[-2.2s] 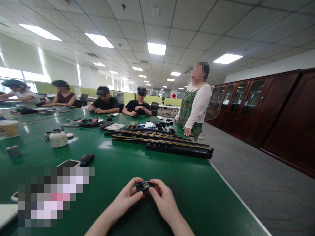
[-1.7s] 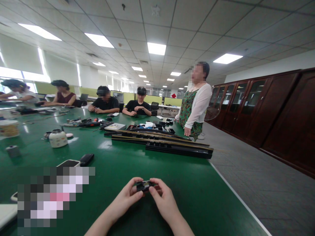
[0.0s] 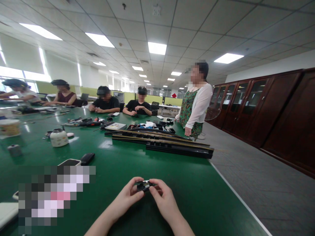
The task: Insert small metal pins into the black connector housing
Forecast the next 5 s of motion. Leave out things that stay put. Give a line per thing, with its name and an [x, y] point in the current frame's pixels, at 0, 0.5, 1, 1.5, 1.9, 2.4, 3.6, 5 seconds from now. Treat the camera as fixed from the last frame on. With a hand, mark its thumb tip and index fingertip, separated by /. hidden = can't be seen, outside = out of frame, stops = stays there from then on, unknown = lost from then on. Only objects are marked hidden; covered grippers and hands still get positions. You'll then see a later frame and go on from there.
small silver metal pin insert: [147, 186] [147, 187] [149, 186] [154, 182] [160, 178] [165, 176] [159, 179] [148, 192]
right hand: [151, 186]/[148, 182] [148, 191]/[147, 185] [150, 189]/[148, 184] [155, 184]/[154, 178] [160, 180]/[160, 172] [166, 177]/[165, 170] [160, 181]/[158, 175] [149, 196]/[145, 189]

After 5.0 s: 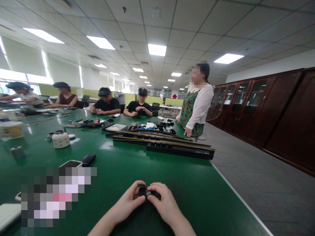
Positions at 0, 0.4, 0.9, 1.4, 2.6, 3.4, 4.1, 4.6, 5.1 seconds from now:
left hand: [147, 197]/[147, 186] [146, 196]/[146, 186] [146, 196]/[145, 185] [145, 195]/[145, 186] [140, 201]/[144, 188] stops

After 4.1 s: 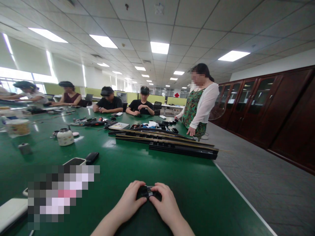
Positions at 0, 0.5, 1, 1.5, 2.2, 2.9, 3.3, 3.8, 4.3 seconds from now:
small silver metal pin insert: [150, 193] [151, 193] [150, 193] [154, 188] [167, 178] [169, 176] [167, 177] [161, 183] [152, 187]
right hand: [152, 198]/[150, 191] [153, 197]/[150, 192] [153, 197]/[150, 192] [156, 191]/[154, 185] [167, 179]/[167, 173] [169, 178]/[169, 172] [168, 178]/[168, 171] [162, 185]/[160, 179] [155, 189]/[153, 183]

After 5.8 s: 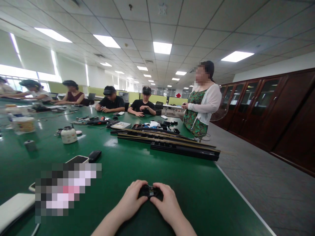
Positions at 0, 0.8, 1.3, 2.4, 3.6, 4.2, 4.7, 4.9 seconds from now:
small silver metal pin insert: [152, 193] [151, 193] [151, 194] [152, 192] [154, 189] [160, 183] [167, 177] [168, 177]
right hand: [154, 199]/[153, 185] [155, 199]/[153, 186] [154, 198]/[153, 186] [155, 195]/[153, 192] [156, 192]/[154, 188] [161, 186]/[160, 179] [167, 180]/[167, 173] [169, 179]/[168, 173]

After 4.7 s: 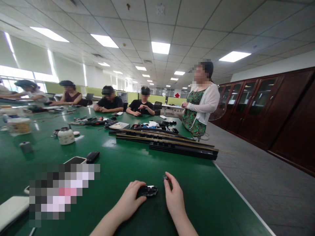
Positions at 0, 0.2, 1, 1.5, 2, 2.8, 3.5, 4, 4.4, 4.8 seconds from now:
small silver metal pin insert: [165, 177] [166, 177] [167, 176] [163, 180] [153, 187] [150, 194] [150, 188] [150, 187] stops
left hand: [143, 198]/[147, 186] [143, 198]/[147, 186] [143, 198]/[147, 183] [143, 197]/[148, 186] [142, 199]/[147, 186] [141, 198]/[147, 185] [143, 195]/[145, 178] [148, 192]/[147, 181] [148, 190]/[146, 180] [148, 188]/[146, 181]
right hand: [166, 179]/[166, 173] [167, 178]/[166, 172] [168, 178]/[168, 172] [164, 182]/[164, 176] [155, 189]/[154, 183] [151, 198]/[149, 193] [155, 193]/[153, 183] [154, 191]/[153, 182] stops

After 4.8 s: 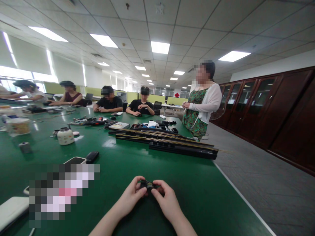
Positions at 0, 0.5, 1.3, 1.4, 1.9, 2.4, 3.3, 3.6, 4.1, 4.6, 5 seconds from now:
small silver metal pin insert: [150, 186] [150, 185] [151, 185] [151, 185] [151, 185] [151, 188] [154, 184] [157, 182] [162, 178] [164, 176] [165, 176]
right hand: [153, 190]/[152, 183] [153, 190]/[153, 184] [154, 190]/[153, 184] [154, 190]/[153, 184] [153, 191]/[152, 183] [153, 193]/[151, 186] [156, 187]/[155, 182] [158, 185]/[158, 179] [162, 180]/[163, 174] [165, 179]/[166, 173] [165, 179]/[166, 172]

